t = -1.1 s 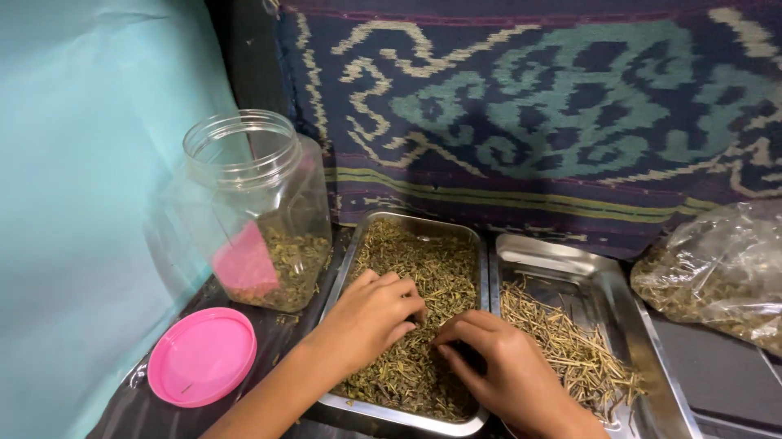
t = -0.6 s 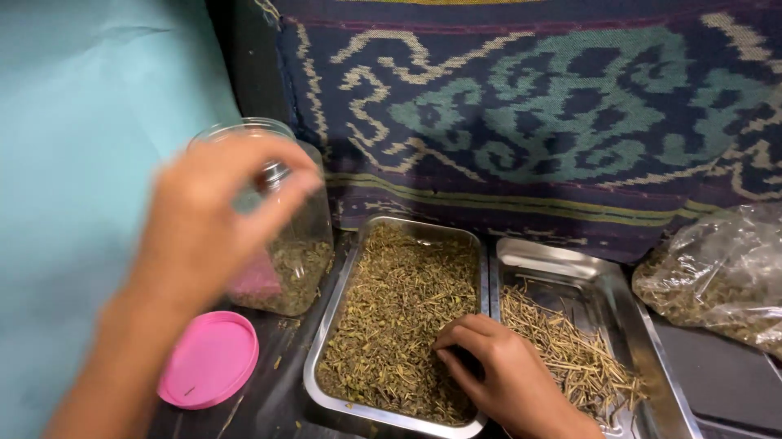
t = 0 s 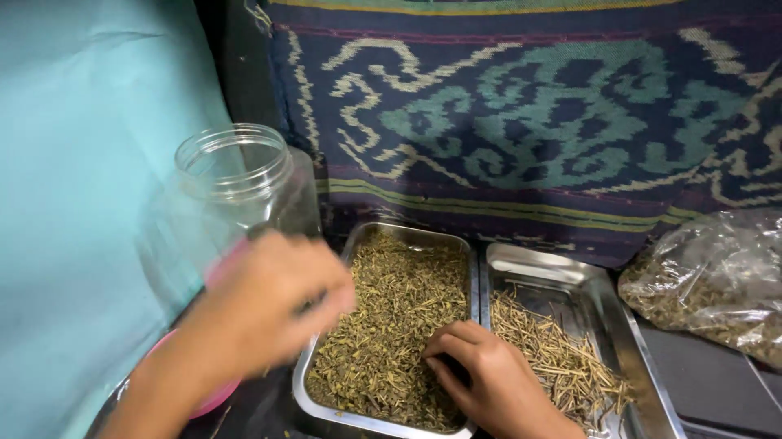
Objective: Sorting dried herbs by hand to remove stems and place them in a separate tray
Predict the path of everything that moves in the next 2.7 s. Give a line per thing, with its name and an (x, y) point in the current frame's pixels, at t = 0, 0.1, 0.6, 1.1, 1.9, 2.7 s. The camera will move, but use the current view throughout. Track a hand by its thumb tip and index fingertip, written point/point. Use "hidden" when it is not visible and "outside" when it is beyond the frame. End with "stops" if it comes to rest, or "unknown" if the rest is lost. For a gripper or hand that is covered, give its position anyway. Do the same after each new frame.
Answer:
small dried herb sprig: hidden hidden hidden hidden (411, 354) (421, 342)
left hand: (352, 297)/(343, 313) (359, 381)/(350, 394) (403, 329)/(404, 332) (401, 338)/(397, 340) (397, 361)/(392, 354) (417, 352)/(405, 341)
right hand: (430, 361)/(427, 359) (429, 361)/(428, 356) (434, 359)/(429, 351) (437, 343)/(433, 337) (425, 358)/(427, 356) (428, 347)/(427, 342)

